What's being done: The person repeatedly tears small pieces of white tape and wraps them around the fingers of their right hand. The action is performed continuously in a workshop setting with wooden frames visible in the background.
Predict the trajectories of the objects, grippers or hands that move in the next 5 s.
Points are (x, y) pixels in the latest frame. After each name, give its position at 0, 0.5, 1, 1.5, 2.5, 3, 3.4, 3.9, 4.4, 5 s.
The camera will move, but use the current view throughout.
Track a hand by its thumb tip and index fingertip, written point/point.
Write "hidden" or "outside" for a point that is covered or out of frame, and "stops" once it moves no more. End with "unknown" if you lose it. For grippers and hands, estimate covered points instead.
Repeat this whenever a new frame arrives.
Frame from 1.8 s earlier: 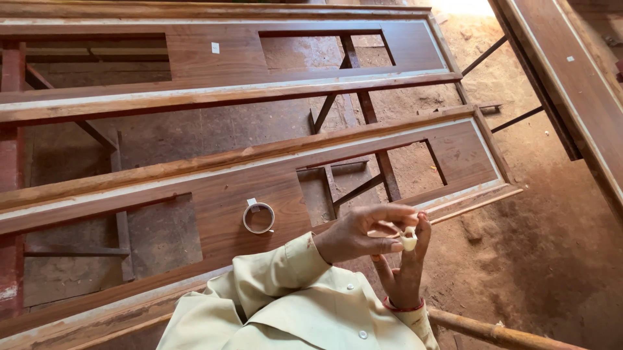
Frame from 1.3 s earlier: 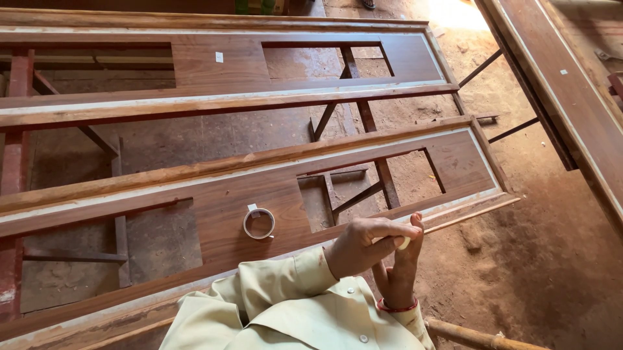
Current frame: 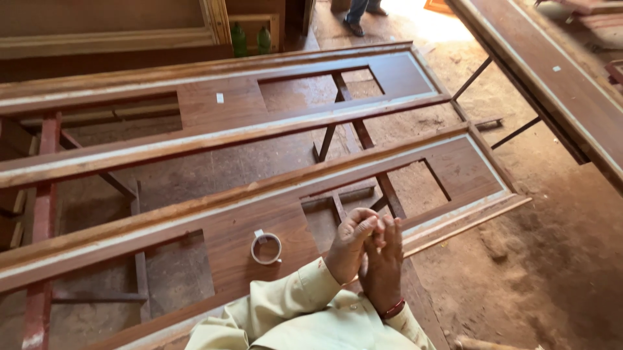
roll of white masking tape: (266, 249) (266, 249) (266, 249) (265, 249) (277, 234) (284, 237) (287, 270) (293, 273) (268, 253) hidden
strip of white tape: hidden hidden hidden hidden hidden hidden (308, 250) (325, 247) (318, 244) (319, 250)
left hand: (370, 221)/(375, 221) (358, 214)/(367, 224) (346, 208)/(353, 209) (293, 244)/(289, 238) (277, 244)/(276, 243) (288, 249)/(281, 227) (292, 273)/(298, 251) (302, 277)/(310, 259) (288, 252)/(282, 244) (294, 263)/(292, 262)
right hand: (363, 249)/(371, 224) (350, 254)/(356, 227) (338, 252)/(344, 223) (415, 220)/(390, 211) (317, 248)/(318, 225) (304, 237)/(310, 227) (319, 232)/(329, 216) (343, 225)/(359, 200) (354, 233)/(376, 214) (331, 241)/(336, 223)

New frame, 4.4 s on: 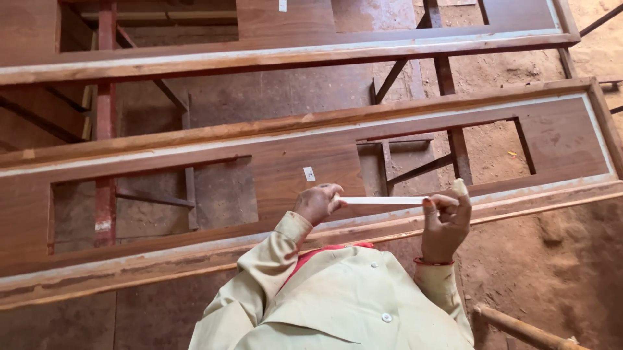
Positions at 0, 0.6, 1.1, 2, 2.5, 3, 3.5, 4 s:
roll of white masking tape: (329, 199) hidden hidden (286, 195) (280, 188) stops
strip of white tape: (382, 201) (379, 206) (385, 203) (398, 196) (406, 196) (383, 206) (396, 195) (399, 197)
left hand: (347, 202)/(342, 192) (350, 213)/(348, 211) (344, 209)/(342, 206) (304, 203)/(303, 184) (386, 197)/(392, 179) (391, 200)/(389, 200) (393, 197)/(387, 195) (399, 202)/(395, 194)
right hand: (426, 199)/(459, 184) (394, 200)/(404, 183) (352, 209)/(353, 184) (431, 193)/(451, 168) (459, 210)/(451, 179) (418, 210)/(440, 179) (411, 205)/(426, 172) (407, 199)/(416, 175)

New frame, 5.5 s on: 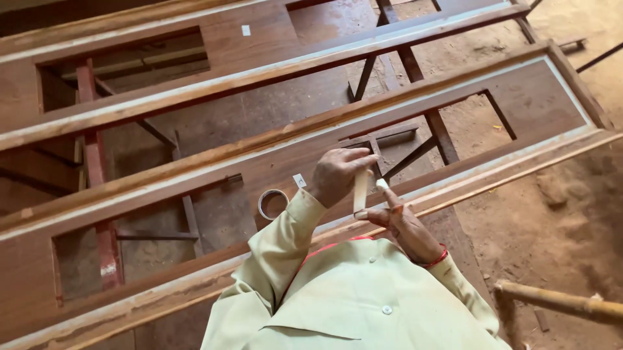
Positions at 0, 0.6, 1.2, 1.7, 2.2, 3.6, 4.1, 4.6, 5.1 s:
strip of white tape: (360, 192) (377, 198) (401, 188) (368, 191) (361, 185) (370, 198) (359, 206) (367, 196) (375, 186)
left hand: (371, 170)/(375, 157) (392, 204)/(400, 197) (390, 209)/(385, 181) (364, 178)/(365, 172) (354, 173)/(360, 169) (354, 190)/(365, 176) (355, 194)/(360, 171) (368, 217)/(374, 210) (372, 194)/(377, 174)
right hand: (400, 204)/(378, 186) (410, 203)/(403, 170) (440, 227)/(443, 163) (428, 231)/(398, 175) (381, 231)/(388, 179) (383, 246)/(402, 179) (368, 245)/(379, 191) (426, 232)/(408, 167) (435, 211)/(394, 166)

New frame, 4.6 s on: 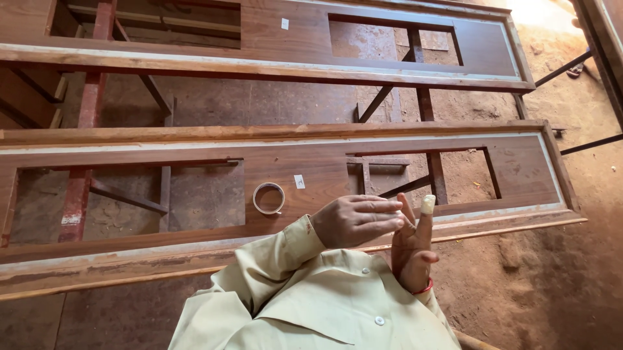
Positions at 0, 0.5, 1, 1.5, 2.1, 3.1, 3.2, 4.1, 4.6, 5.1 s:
roll of white masking tape: (269, 198) (269, 198) (269, 198) (269, 198) (269, 198) (269, 198) (269, 198) (305, 189) (339, 202) (346, 210)
strip of white tape: (388, 212) (397, 205) (390, 201) (387, 200) (379, 191) hidden hidden hidden hidden hidden
left hand: (389, 231)/(398, 226) (396, 210)/(408, 193) (385, 195)/(393, 172) (372, 184)/(394, 177) (363, 171)/(384, 165) (386, 188)/(401, 178) (381, 186)/(393, 175) (307, 199)/(304, 202) (349, 224)/(345, 211) (348, 222)/(348, 196)
right hand: (439, 258)/(429, 196) (448, 241)/(414, 192) (429, 234)/(408, 188) (430, 230)/(407, 189) (365, 237)/(386, 191) (424, 237)/(397, 186) (422, 227)/(382, 188) (357, 207)/(355, 192) (355, 200)/(357, 199) (385, 205)/(393, 204)

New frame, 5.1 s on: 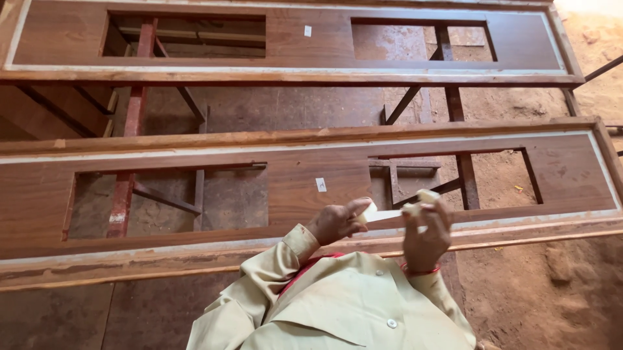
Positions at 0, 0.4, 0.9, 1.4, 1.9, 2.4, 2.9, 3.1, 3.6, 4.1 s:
roll of white masking tape: (364, 212) (344, 202) (350, 211) (346, 220) (342, 228) (339, 235) (305, 202) (301, 191) stops
strip of white tape: (387, 214) (384, 208) (391, 209) hidden hidden hidden (407, 213) (418, 208) (392, 219) (396, 205)
left hand: (367, 224)/(367, 198) (360, 216)/(360, 192) (347, 215)/(347, 216) (349, 223)/(348, 223) (350, 227)/(350, 230) (354, 218)/(356, 227) (322, 206)/(323, 187) (318, 208)/(324, 187) (406, 206)/(405, 206) (400, 208)/(391, 212)
right hand: (404, 208)/(412, 207) (418, 206)/(428, 212) (425, 206)/(437, 186) (355, 220)/(357, 189) (358, 227)/(358, 198) (360, 222)/(360, 197) (429, 204)/(443, 182) (477, 212)/(471, 186) (479, 226)/(458, 187) (457, 216)/(440, 190)

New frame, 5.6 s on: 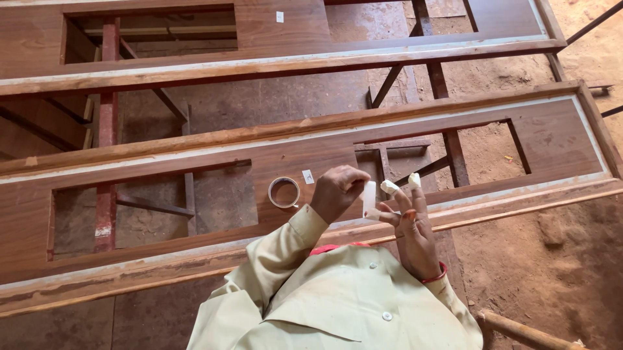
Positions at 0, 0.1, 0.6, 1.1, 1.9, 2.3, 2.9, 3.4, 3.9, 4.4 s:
strip of white tape: (369, 199) (369, 198) (376, 199) (392, 204) (421, 200) (441, 201) (429, 198) (418, 201) stops
left hand: (364, 183)/(365, 178) (365, 179)/(366, 174) (377, 185)/(374, 182) (390, 223)/(387, 221) (387, 249)/(390, 242) (384, 199)/(387, 176) (402, 203)/(409, 206) (410, 214)/(404, 206) (405, 224)/(408, 215) (395, 213)/(395, 211)
right hand: (413, 212)/(415, 181) (412, 213)/(411, 182) (379, 218)/(403, 178) (412, 203)/(429, 173) (457, 210)/(487, 184) (471, 223)/(501, 198) (427, 250)/(465, 202) (423, 246)/(460, 202) (429, 239)/(474, 197) (479, 249)/(507, 189)

